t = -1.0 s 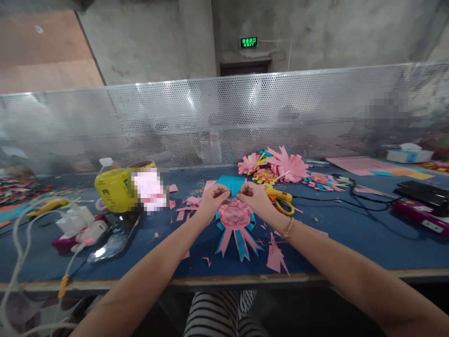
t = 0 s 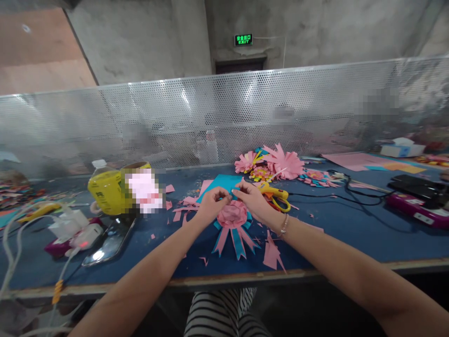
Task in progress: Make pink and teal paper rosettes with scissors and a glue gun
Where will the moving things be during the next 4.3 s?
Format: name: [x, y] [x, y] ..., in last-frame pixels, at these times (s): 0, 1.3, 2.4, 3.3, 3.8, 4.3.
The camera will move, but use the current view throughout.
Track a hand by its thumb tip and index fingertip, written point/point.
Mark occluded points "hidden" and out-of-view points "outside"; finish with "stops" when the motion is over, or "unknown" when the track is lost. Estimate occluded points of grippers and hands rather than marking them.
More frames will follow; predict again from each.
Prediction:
yellow hot glue gun: [273, 192] [262, 181] [249, 175] [295, 172] [303, 178] [315, 189]
small teal paper loop: [232, 194] [216, 195] [225, 199] [216, 192] [217, 191] [231, 194]
left hand: [231, 198]/[229, 198] [222, 195]/[218, 196] [228, 200]/[224, 200] [221, 191]/[217, 193] [222, 191]/[219, 193] [228, 192]/[225, 194]
right hand: [233, 191]/[237, 191] [265, 190]/[268, 184] [254, 183]/[258, 172] [298, 176]/[303, 173] unknown

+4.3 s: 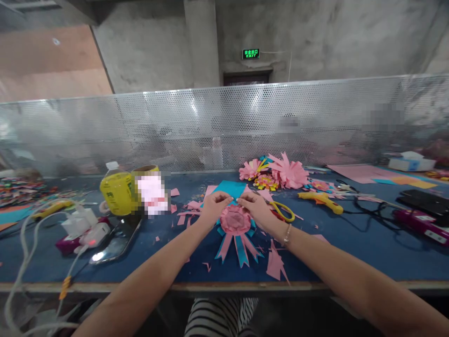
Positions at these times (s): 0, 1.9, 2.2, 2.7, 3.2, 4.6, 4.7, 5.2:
pink and teal paper rosette: [235, 221] [230, 205] [231, 194] [228, 192] [226, 189] [214, 180] [217, 180] [225, 185]
small teal paper loop: [235, 200] hidden [248, 190] [264, 180] [262, 179] stops
left hand: [233, 198]/[230, 200] [224, 195]/[222, 185] [229, 203]/[224, 190] [225, 197]/[216, 189] [223, 194]/[214, 188] [207, 187]/[204, 186] [210, 189]/[206, 186] [218, 192]/[213, 184]

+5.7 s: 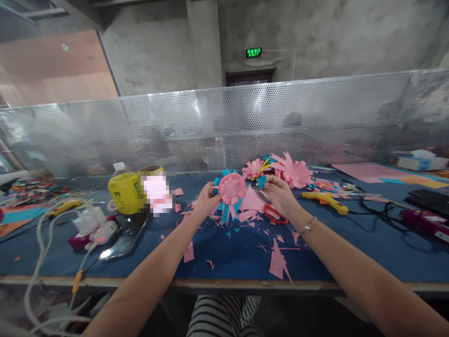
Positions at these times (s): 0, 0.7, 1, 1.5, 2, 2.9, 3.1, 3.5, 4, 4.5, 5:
pink and teal paper rosette: [232, 188] [237, 193] [232, 187] [227, 176] [238, 182] [232, 188] [230, 188] [229, 191] [231, 191] [233, 188] [234, 188]
small teal paper loop: [262, 182] [259, 182] [261, 180] [255, 187] [250, 190] [262, 179] [259, 181] [259, 185] stops
left hand: [224, 195]/[220, 186] [222, 199]/[222, 191] [220, 192]/[217, 189] [219, 191]/[216, 185] [227, 198]/[226, 188] [227, 197]/[225, 191] [228, 198]/[225, 189] [227, 199]/[225, 192] stops
right hand: [264, 184]/[266, 183] [262, 185]/[265, 182] [264, 183]/[267, 182] [258, 189]/[261, 187] [254, 193]/[256, 191] [264, 181]/[267, 182] [264, 183]/[264, 183] [260, 188]/[259, 181] [257, 191]/[256, 187] stops

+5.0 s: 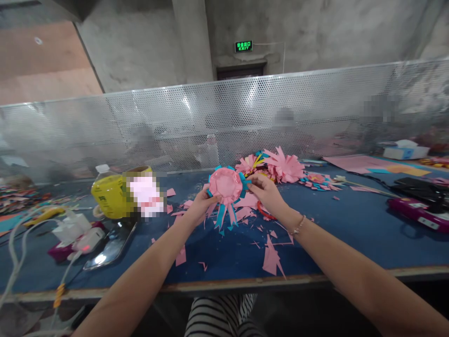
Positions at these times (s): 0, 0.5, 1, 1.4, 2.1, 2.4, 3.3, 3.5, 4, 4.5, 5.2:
pink and teal paper rosette: [225, 185] [226, 185] [228, 184] [227, 184] [227, 186] [223, 192] [220, 196] [220, 197] [221, 197] [228, 190] [227, 186]
small teal paper loop: [247, 183] [246, 182] [249, 182] [249, 184] [251, 185] [241, 186] [238, 189] [237, 190] [236, 191] [250, 184] [248, 181]
right hand: [247, 185]/[247, 182] [246, 186]/[243, 182] [246, 185]/[246, 181] [245, 187]/[244, 184] [246, 187]/[248, 185] [246, 194]/[243, 195] [243, 200]/[236, 198] [242, 201]/[235, 200] [242, 201]/[237, 201] [242, 189]/[243, 181] [245, 187]/[247, 182]

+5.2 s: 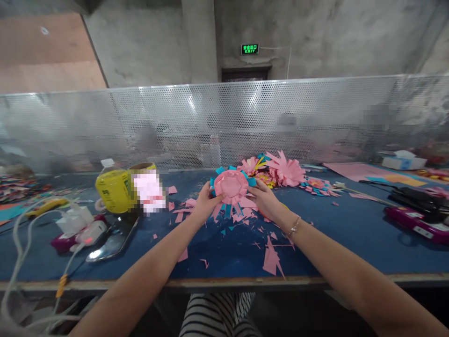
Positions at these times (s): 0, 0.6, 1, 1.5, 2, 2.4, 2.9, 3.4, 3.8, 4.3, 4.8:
small teal paper loop: [252, 183] [247, 182] [246, 182] [245, 186] [243, 185] [242, 187] [243, 190] [248, 186] stops
right hand: [248, 188]/[250, 183] [251, 185]/[247, 176] [245, 190]/[244, 177] [243, 192]/[239, 188] [247, 194]/[243, 183] [247, 195]/[243, 184] [245, 193]/[242, 184] [247, 187]/[245, 183] [247, 189]/[246, 185] [247, 189]/[249, 181] [247, 190]/[251, 186]

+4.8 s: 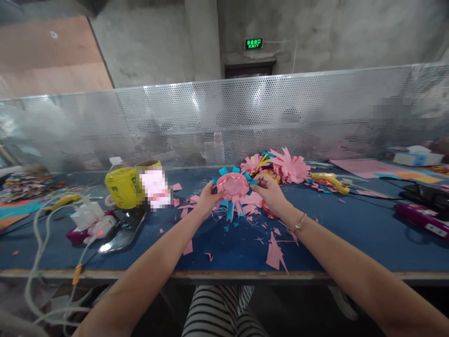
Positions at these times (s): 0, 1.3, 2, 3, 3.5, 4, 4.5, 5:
pink and teal paper rosette: [233, 186] [232, 197] [232, 209] stops
small teal paper loop: [253, 183] [246, 192] [242, 203] hidden hidden hidden hidden hidden
pink paper sheet: [253, 198] [253, 198] [253, 198] [248, 192] [254, 192] [247, 190] [241, 185] hidden
teal paper sheet: hidden [227, 184] [227, 184] [224, 187] [222, 185] [213, 185] stops
left hand: [228, 191]/[224, 183] [218, 196]/[224, 197] [233, 212]/[239, 210] [206, 199]/[209, 198] [212, 197]/[210, 189] [210, 196]/[211, 195] stops
right hand: [251, 186]/[255, 181] [251, 194]/[248, 198] [249, 200]/[245, 202] [255, 203]/[255, 199] [261, 201]/[269, 196] [256, 202]/[258, 199] [259, 191]/[253, 187] unknown

